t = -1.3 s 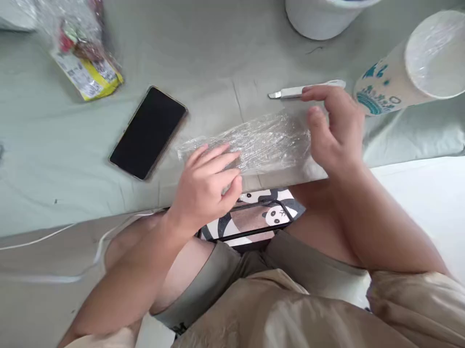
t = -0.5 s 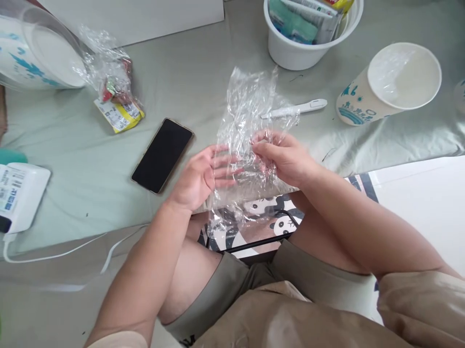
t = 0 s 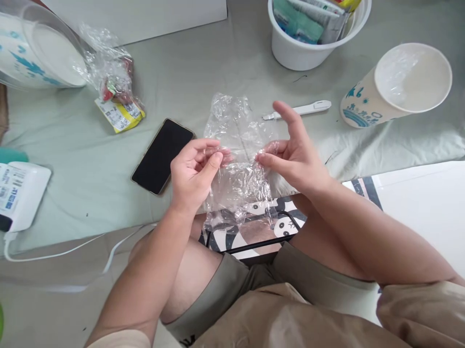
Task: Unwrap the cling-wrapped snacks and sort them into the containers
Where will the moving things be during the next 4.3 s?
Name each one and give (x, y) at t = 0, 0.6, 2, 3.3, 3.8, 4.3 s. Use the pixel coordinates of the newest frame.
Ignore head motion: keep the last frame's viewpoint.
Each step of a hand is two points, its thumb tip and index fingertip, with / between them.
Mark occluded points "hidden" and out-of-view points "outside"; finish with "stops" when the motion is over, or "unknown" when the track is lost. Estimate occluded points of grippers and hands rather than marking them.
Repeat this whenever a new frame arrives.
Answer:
clear cling wrap sheet: (238, 159) (245, 162) (248, 146) (262, 149) (269, 143) (242, 149)
left hand: (224, 153)/(216, 144) (240, 177)/(216, 128) (258, 211)/(256, 220) (275, 219)/(278, 222) (243, 167)/(236, 142) (243, 147)/(233, 150)
right hand: (256, 156)/(265, 110) (266, 137)/(259, 115) (268, 136)/(264, 117) (267, 128)/(276, 109) (274, 133)/(280, 97) (264, 139)/(261, 131)

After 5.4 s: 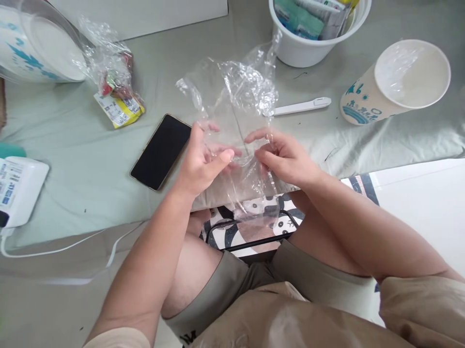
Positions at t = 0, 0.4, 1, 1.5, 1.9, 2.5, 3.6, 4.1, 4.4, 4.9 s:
clear cling wrap sheet: (238, 130) (242, 163) (244, 153) (248, 146) (243, 154) (257, 161) hidden (382, 90) hidden hidden
left hand: (239, 154)/(224, 143) (223, 140)/(219, 152) (234, 148)/(211, 113) (236, 152)/(234, 142) (224, 140)/(223, 145) (248, 164)/(249, 146) unknown
right hand: (250, 158)/(244, 146) (259, 153)/(256, 159) (254, 142)/(261, 122) (256, 149)/(260, 136) (271, 133)/(265, 156) (255, 163)/(261, 166) unknown

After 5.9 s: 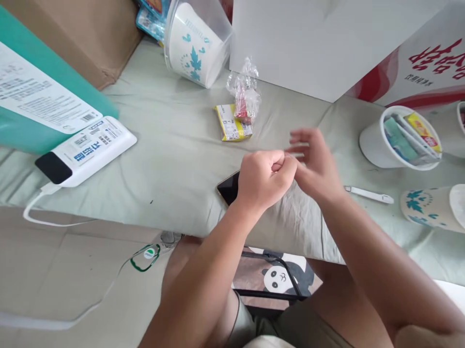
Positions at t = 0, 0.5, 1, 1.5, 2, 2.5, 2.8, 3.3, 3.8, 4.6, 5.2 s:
clear cling wrap sheet: (246, 92) (269, 99) (347, 162) (334, 208) (339, 207) (336, 192) (337, 196) (314, 178) (336, 175) (310, 149) (335, 185)
red and brown snack packets: (244, 104) (276, 109) (338, 181) (329, 208) (334, 207) (331, 197) (333, 197) (312, 178) (329, 176) (312, 152) (333, 186)
white utility knife: (368, 194) (368, 194) (368, 194) (368, 194) (368, 194) (368, 194) (368, 194) (369, 189) (366, 218) (365, 224) (408, 205)
left hand: (287, 160)/(264, 175) (288, 161)/(261, 175) (365, 225)/(343, 199) (344, 234)/(345, 189) (334, 223)/(356, 205) unknown
right hand: (277, 157)/(286, 138) (281, 125)/(273, 119) (355, 233)/(361, 194) (359, 206)/(344, 203) (347, 207)/(347, 182) (339, 211)/(325, 199) (362, 205)/(354, 195) (359, 191)/(359, 192) (353, 200)/(346, 212) (347, 213)/(340, 223) (342, 213)/(353, 193)

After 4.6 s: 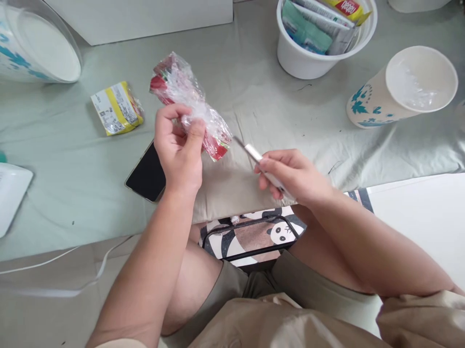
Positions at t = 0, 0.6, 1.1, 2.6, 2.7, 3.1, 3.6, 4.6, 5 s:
clear cling wrap sheet: (193, 104) (249, 134) (239, 134) (263, 135) (261, 131) (230, 124) (232, 147) (232, 157) (230, 153)
red and brown snack packets: (190, 108) (244, 135) (230, 132) (264, 138) (269, 131) (288, 133) outside outside outside
white utility knife: (263, 166) (292, 121) stops
left hand: (205, 123)/(191, 116) (232, 131)/(232, 121) (219, 120)/(209, 112) (279, 169)/(246, 159) (271, 166)/(245, 162) (204, 130)/(201, 142) (207, 137)/(206, 148) (203, 138)/(198, 150) (199, 137)/(193, 149)
right hand: (255, 161)/(257, 174) (256, 162)/(256, 135) (273, 162)/(270, 163) (246, 163)/(263, 137) (252, 157)/(265, 145) (275, 138)/(279, 134) outside outside unknown

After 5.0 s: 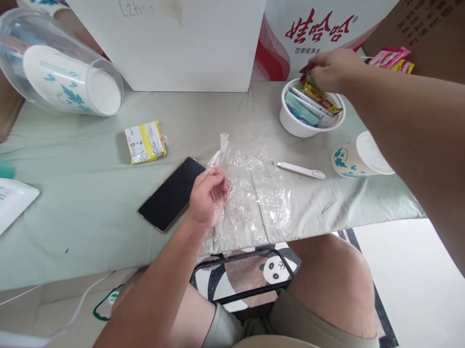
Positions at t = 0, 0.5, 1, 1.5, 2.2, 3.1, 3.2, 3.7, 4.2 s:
clear cling wrap sheet: (251, 193) (238, 188) (244, 186) (230, 174) (244, 196) (247, 190) (247, 190) (258, 188) (251, 195)
left hand: (227, 178)/(219, 186) (216, 182)/(208, 190) (198, 173)/(198, 181) (183, 152)/(183, 157) (206, 175)/(190, 152) (188, 171)/(182, 160) (191, 170)/(183, 159) (218, 185)/(208, 165) (206, 178)/(196, 178)

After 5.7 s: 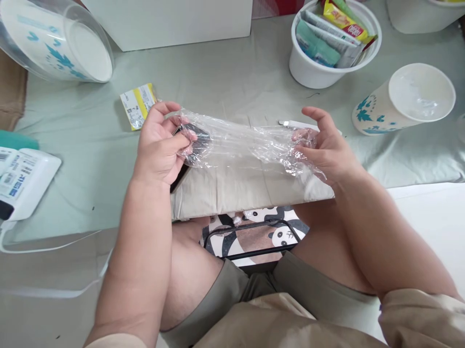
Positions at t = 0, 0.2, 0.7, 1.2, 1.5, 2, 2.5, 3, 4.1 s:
clear cling wrap sheet: (246, 143) (243, 141) (252, 143) (236, 156) (242, 178) (250, 142) (254, 147) (251, 155) (254, 153)
left hand: (195, 142)/(173, 110) (186, 126)/(167, 108) (202, 141)/(191, 117) (198, 159)/(201, 125) (203, 167)/(209, 134) (238, 134)/(226, 110) (231, 128)/(222, 121) (249, 150)/(233, 111) (238, 134)/(229, 117)
right hand: (289, 151)/(298, 113) (289, 151)/(297, 115) (297, 139)/(310, 110) (301, 135)/(302, 107) (247, 173)/(247, 153) (274, 135)/(279, 145) (278, 137)/(282, 115) (280, 139)/(274, 134) (286, 131)/(279, 131)

